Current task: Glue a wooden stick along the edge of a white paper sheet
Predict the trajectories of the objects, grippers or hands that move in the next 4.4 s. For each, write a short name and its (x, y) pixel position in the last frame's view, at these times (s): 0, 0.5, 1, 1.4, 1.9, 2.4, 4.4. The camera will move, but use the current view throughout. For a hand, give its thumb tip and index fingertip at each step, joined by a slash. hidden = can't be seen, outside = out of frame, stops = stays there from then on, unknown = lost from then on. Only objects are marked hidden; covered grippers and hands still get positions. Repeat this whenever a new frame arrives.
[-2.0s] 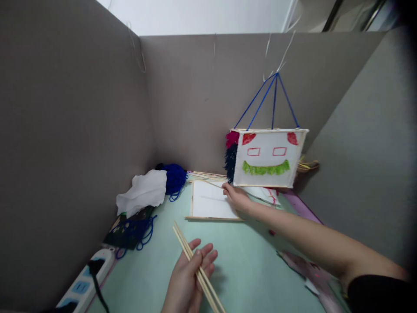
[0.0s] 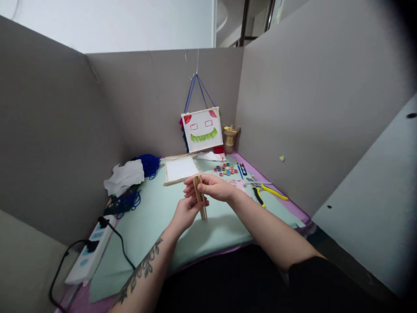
bundle of wooden sticks: (200, 197) (203, 199) (204, 198) (207, 197) (166, 204) (158, 206) (158, 206)
left hand: (206, 202)/(209, 202) (206, 206)/(210, 207) (207, 220)/(208, 213) (209, 219)/(211, 219) (175, 215)/(175, 213) (151, 212)/(148, 207) (177, 220)/(181, 212)
right hand: (198, 188)/(187, 186) (201, 190)/(193, 188) (199, 194)/(197, 191) (200, 191)/(199, 189) (195, 191)/(193, 180) (207, 214)/(202, 201) (239, 137)/(237, 134)

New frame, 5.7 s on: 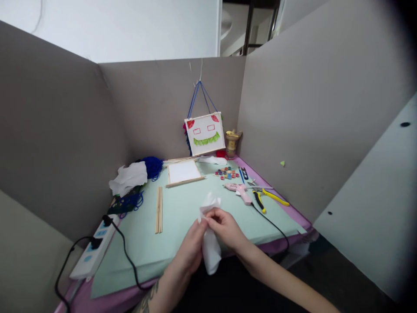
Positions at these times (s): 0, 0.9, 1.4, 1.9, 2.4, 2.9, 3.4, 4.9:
white paper sheet: (210, 235) (203, 217) (203, 225) (203, 216) (206, 234) (200, 215) stops
left hand: (206, 218)/(210, 214) (185, 217)/(179, 206) (177, 238)/(187, 233) (175, 219)/(178, 218) (177, 215)/(177, 220) (190, 201)/(190, 192) (191, 229)/(186, 219) (199, 197)/(197, 190)
right hand: (207, 220)/(208, 222) (223, 208)/(225, 204) (232, 227)/(219, 227) (230, 206)/(231, 214) (226, 206)/(230, 214) (205, 204)/(205, 190) (209, 222)/(208, 207) unknown

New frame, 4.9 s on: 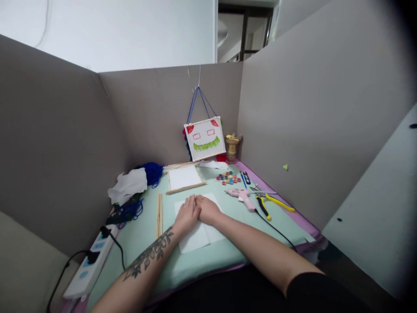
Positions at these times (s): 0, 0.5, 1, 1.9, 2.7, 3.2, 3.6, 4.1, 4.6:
left hand: (201, 204)/(198, 196) (206, 213)/(197, 200) (205, 212)/(197, 201) unknown

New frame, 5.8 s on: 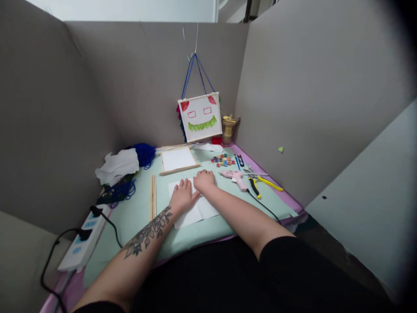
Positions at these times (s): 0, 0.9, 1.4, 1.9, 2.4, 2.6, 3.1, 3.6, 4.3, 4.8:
left hand: (199, 192)/(190, 182) (199, 193)/(191, 181) (195, 196)/(189, 182) (191, 198)/(185, 183) (209, 212)/(202, 194) (193, 219)/(185, 201) (189, 220)/(180, 203) stops
right hand: (195, 177)/(200, 174) (194, 181)/(197, 172) (193, 181)/(192, 175) (197, 196)/(196, 184) (203, 196)/(202, 184) stops

